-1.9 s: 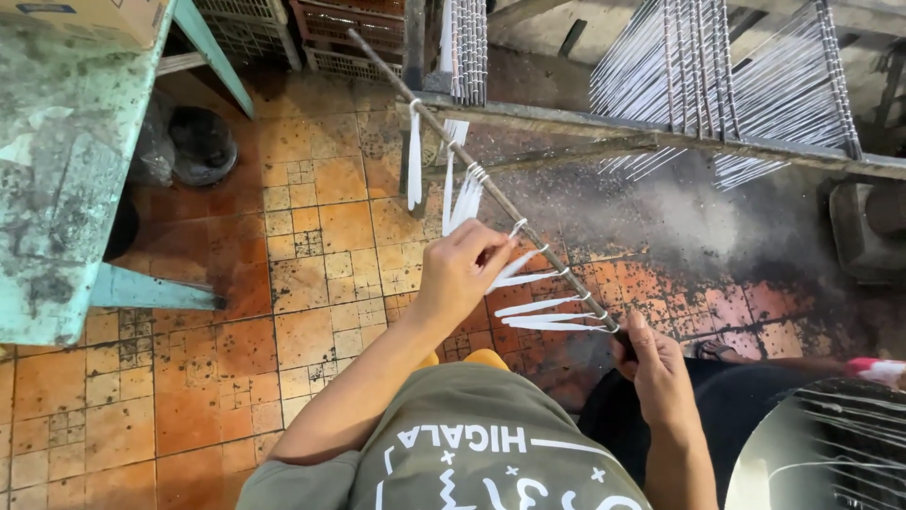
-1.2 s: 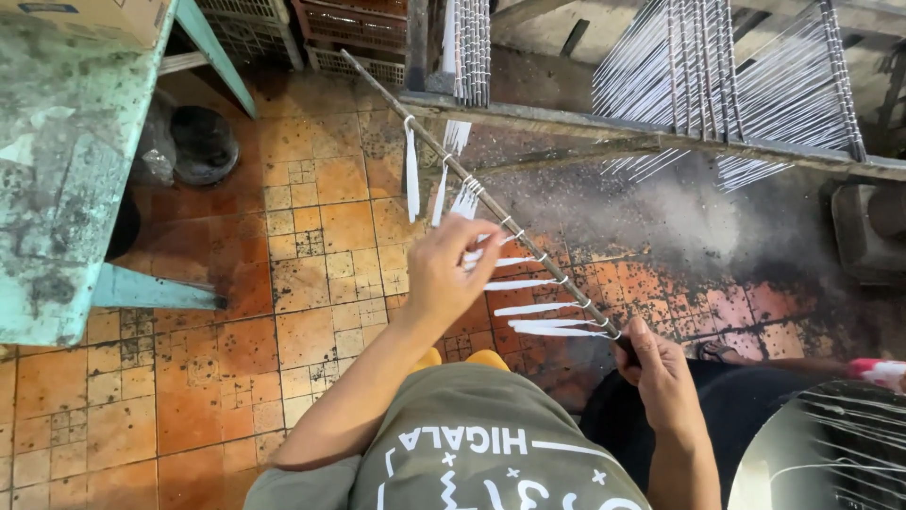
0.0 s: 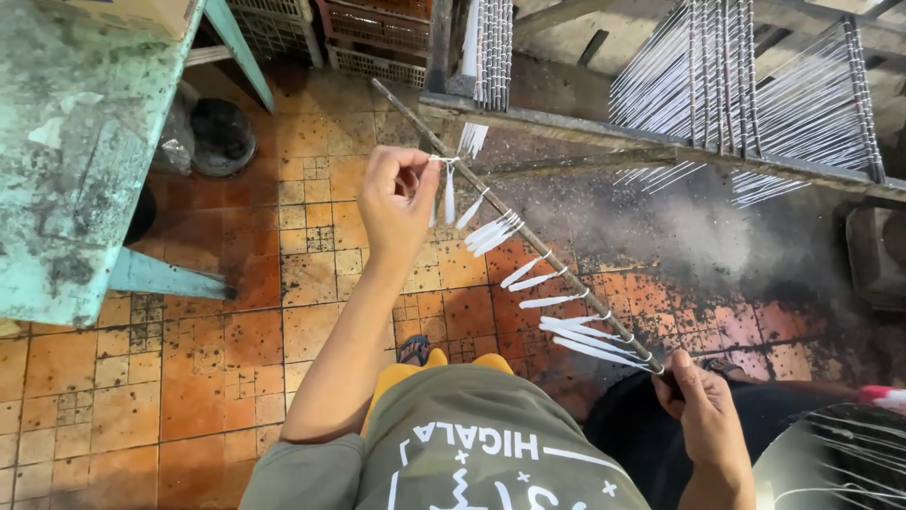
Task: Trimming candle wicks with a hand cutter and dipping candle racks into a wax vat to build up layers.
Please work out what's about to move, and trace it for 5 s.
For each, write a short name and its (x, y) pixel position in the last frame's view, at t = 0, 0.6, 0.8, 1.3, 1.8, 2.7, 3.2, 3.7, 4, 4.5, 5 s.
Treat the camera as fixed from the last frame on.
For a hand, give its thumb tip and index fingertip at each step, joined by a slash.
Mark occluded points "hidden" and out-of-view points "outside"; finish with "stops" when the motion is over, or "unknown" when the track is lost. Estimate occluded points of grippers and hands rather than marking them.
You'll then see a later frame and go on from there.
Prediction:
wooden rod with white dipped candles: (515, 224) (509, 222) (508, 226) (501, 218) (505, 213) (506, 216) (513, 211) (520, 212) (520, 212) (527, 219) (580, 252)
left hand: (433, 161)/(429, 169) (438, 168)/(438, 157) (409, 152)/(408, 132) (430, 176)/(425, 160) (425, 171)/(423, 169) (519, 238)/(507, 237) (461, 179)/(453, 169) (484, 198)/(487, 182) (503, 212)/(499, 212) (524, 227)/(518, 225) (609, 260)/(618, 257)
right hand: (681, 355)/(667, 396) (679, 355)/(664, 397) (679, 357)/(660, 399) (664, 350)/(650, 385) (666, 348)/(648, 378) (659, 334)/(646, 374) (675, 334)/(667, 372) (684, 335)/(672, 370) (683, 337)/(669, 372) (682, 340)/(671, 388) (723, 371)/(700, 402)

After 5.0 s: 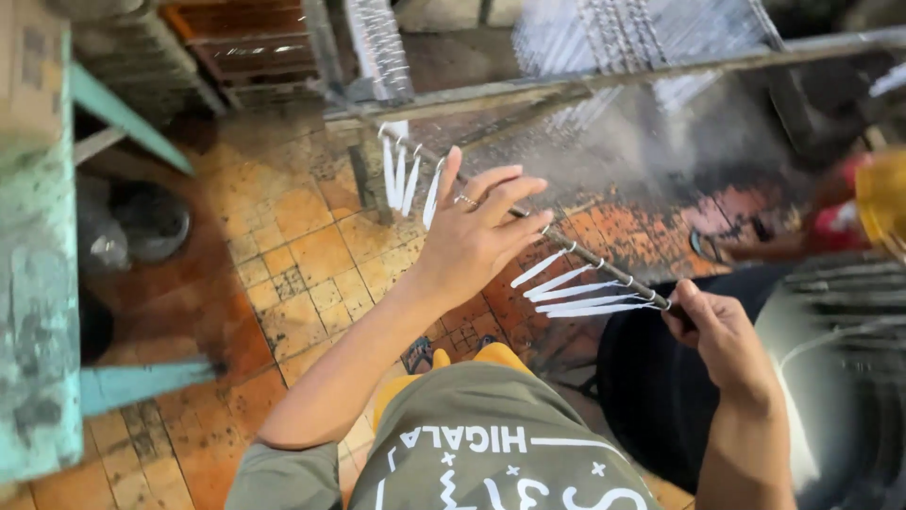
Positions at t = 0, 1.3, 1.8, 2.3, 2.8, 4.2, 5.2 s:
wooden rod with white dipped candles: (521, 220) outside outside outside outside outside outside
left hand: (540, 225)/(545, 220) outside outside outside outside outside outside
right hand: (684, 285)/(674, 320) outside outside outside outside outside outside

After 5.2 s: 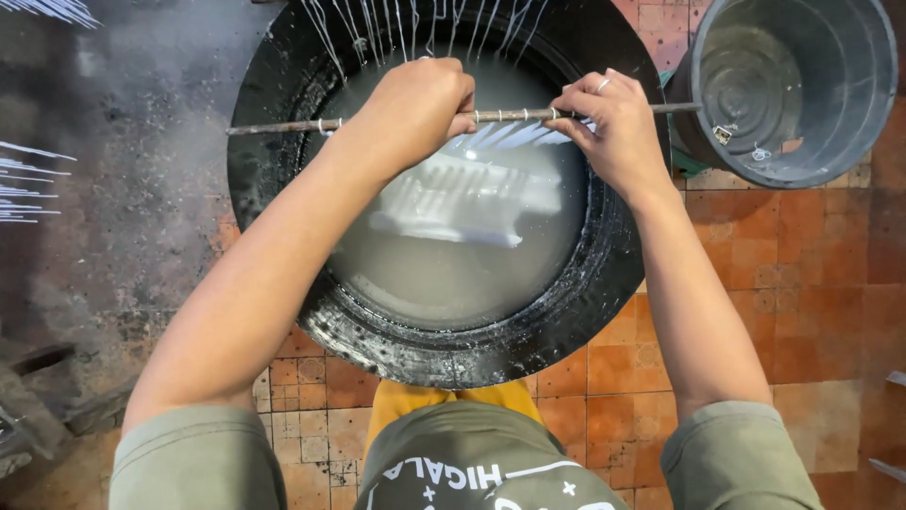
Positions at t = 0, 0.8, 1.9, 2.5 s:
wooden rod with white dipped candles: (473, 119) (440, 271) (431, 279) (426, 275)
left hand: (471, 129)/(456, 119) (435, 279)/(428, 265) (425, 288)/(419, 274) (416, 285)/(412, 270)
right hand: (548, 125)/(552, 107) (548, 277)/(558, 250) (511, 294)/(510, 274) (536, 295)/(538, 271)

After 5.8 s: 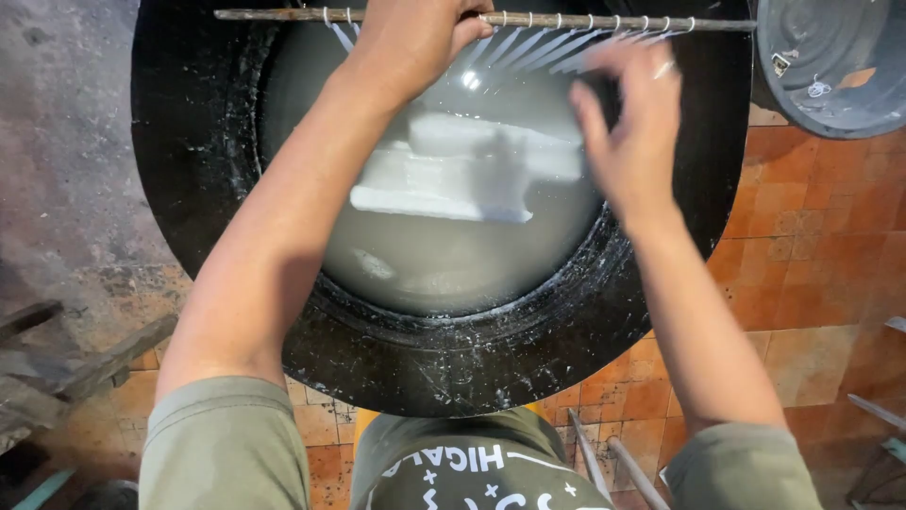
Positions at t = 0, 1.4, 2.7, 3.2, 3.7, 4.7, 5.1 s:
wooden rod with white dipped candles: (487, 23) (484, 53) (450, 340) outside hidden hidden hidden
left hand: (487, 30)/(477, 17) (478, 59)/(465, 57) unknown
right hand: (580, 89)/(590, 65) (518, 271)/(522, 255) unknown

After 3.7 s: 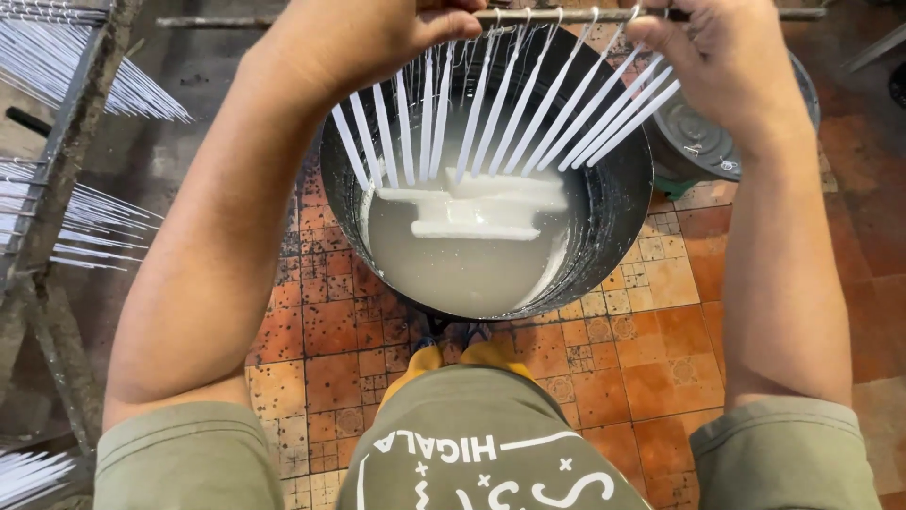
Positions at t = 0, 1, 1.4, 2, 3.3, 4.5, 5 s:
wooden rod with white dipped candles: (498, 25) (391, 119) (248, 212) (7, 324) outside outside outside
left hand: (474, 33)/(459, 12) (393, 114)/(379, 109) (280, 170)/(275, 162) outside outside outside outside
right hand: (627, 23)/(644, 42) (530, 81)/(541, 60) (481, 111)/(484, 36) (524, 267)/(515, 256) (155, 346)/(148, 344) outside (1, 317)/(7, 314)

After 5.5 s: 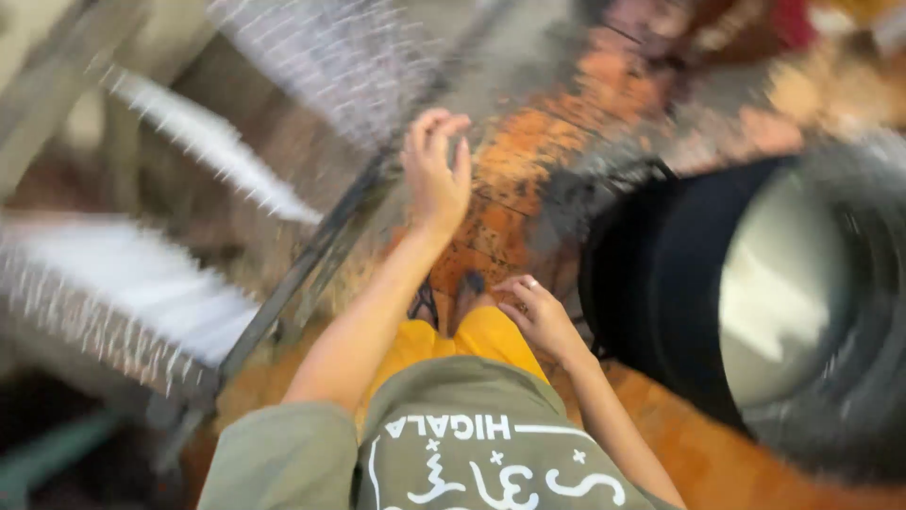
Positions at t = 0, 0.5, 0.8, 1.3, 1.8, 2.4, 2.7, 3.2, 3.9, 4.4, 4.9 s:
wooden rod with thin bare wicks: outside outside outside outside outside outside outside (858, 284) (815, 355) (809, 365) (886, 453)
left hand: (460, 146)/(465, 129) (871, 331)/(891, 337) (884, 358)/(895, 359) (884, 243)/(881, 242) outside (905, 205)/(899, 197) outside outside outside (885, 251)/outside (783, 345)/(806, 353)
right hand: (498, 310)/(497, 293) (794, 482)/(806, 474) (867, 486)/(866, 472) (903, 347)/(903, 341) outside outside outside (884, 288)/(882, 299) (848, 359)/(850, 368) (846, 371)/(845, 378) outside

